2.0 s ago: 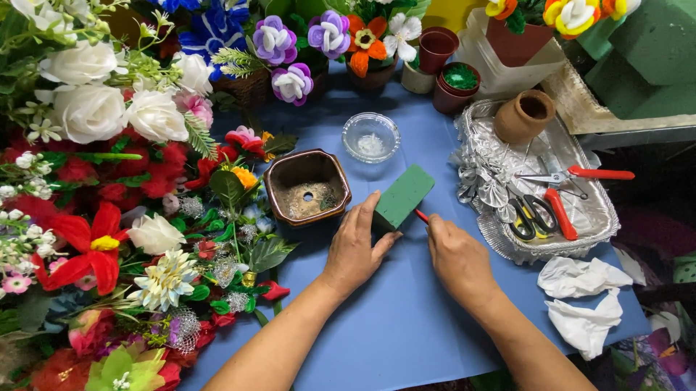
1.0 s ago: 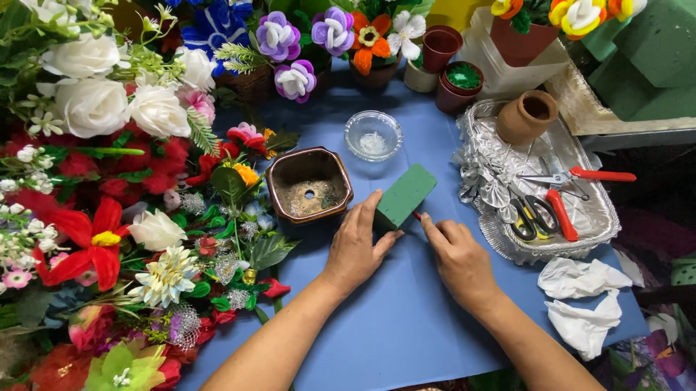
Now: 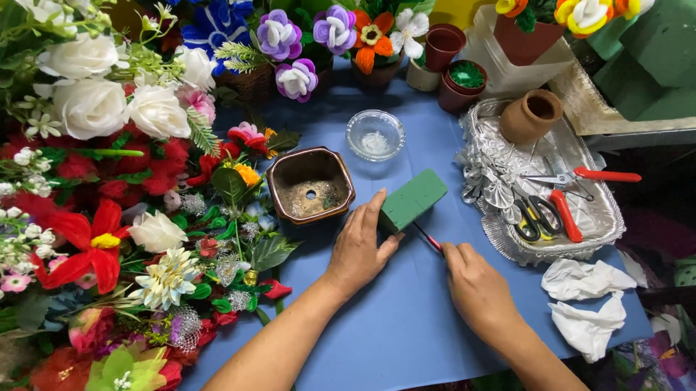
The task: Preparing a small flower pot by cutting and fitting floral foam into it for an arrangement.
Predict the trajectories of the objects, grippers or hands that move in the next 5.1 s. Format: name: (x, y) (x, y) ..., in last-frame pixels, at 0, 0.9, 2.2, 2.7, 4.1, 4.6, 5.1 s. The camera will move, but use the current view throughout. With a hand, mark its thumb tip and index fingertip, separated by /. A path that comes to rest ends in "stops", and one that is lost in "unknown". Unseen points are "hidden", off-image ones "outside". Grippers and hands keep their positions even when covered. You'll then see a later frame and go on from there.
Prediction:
green floral foam block: (412, 201) (420, 215) (410, 197) stops
red-handled craft knife: (431, 241) (464, 200) (433, 208) (431, 209) (421, 221) stops
left hand: (399, 236)/(381, 191) (402, 233)/(388, 205) (395, 235)/(382, 191) stops
right hand: (454, 270)/(446, 252) (452, 212)/(453, 212) (440, 222)/(441, 215) (439, 224)/(443, 217) (428, 234)/(434, 236) (426, 234)/(433, 233) (427, 239)/(434, 239)

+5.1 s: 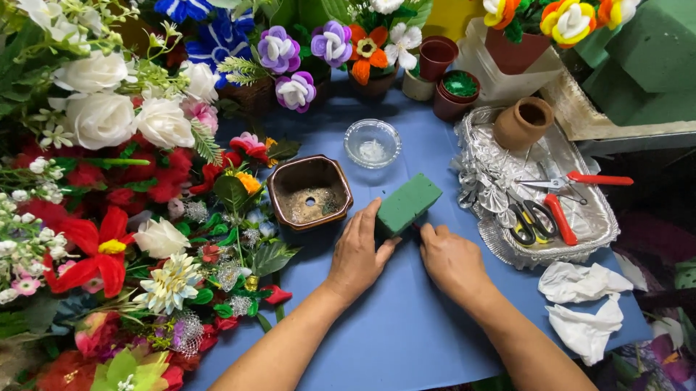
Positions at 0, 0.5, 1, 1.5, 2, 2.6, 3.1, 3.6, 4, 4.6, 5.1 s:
green floral foam block: (408, 205) (406, 204) (404, 204) (402, 204) (400, 201) (399, 201) (402, 200) (403, 196) (403, 200) (400, 194) (396, 192)
red-handled craft knife: (419, 227) (420, 227) (423, 225) (433, 228) (427, 223) (417, 225) (422, 221) (428, 221) (429, 219) (420, 213) (410, 218)
left hand: (396, 239)/(378, 197) (397, 240)/(376, 198) (395, 239)/(375, 196) (393, 228)/(367, 187) (390, 224)/(364, 189) (405, 236)/(364, 190) (405, 236)/(366, 189) (399, 228)/(367, 189) (388, 219)/(368, 197) (386, 215)/(369, 193) (393, 228)/(366, 194)
right hand: (424, 244)/(431, 243) (422, 236)/(432, 240) (428, 234)/(438, 239) (438, 242)/(449, 246) (431, 236)/(442, 240) (420, 234)/(430, 238) (425, 228)/(436, 237) (431, 230)/(442, 238) (432, 230)/(443, 238) (423, 223)/(434, 228) (415, 224)/(426, 227)

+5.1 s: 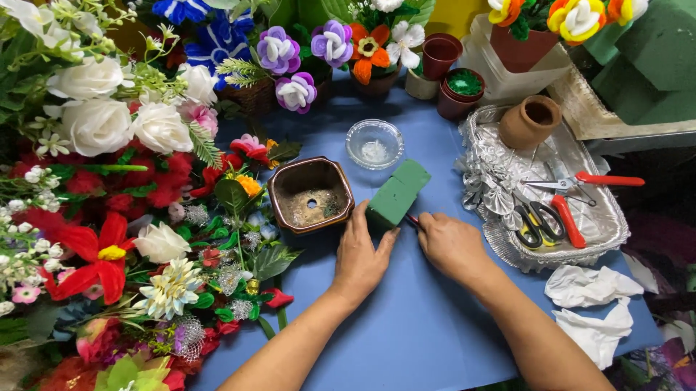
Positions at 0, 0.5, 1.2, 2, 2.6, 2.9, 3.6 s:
green floral foam block: (397, 195) (388, 205) (397, 214) (402, 218) (403, 220) (409, 211) (332, 172)
red-handled craft knife: (412, 220) (428, 208) (433, 210) hidden hidden hidden hidden
left hand: (394, 232)/(367, 198) (396, 231)/(368, 202) (394, 241)/(387, 203) (392, 241)/(386, 200) (402, 245)/(378, 197) (402, 236)/(375, 197) (271, 178)/(268, 159)
right hand: (417, 227)/(428, 230) (431, 218)/(441, 225) (441, 202)/(439, 204) (427, 215)/(426, 202) (424, 228)/(418, 191) (421, 247)/(426, 178) (338, 201)/(340, 133)

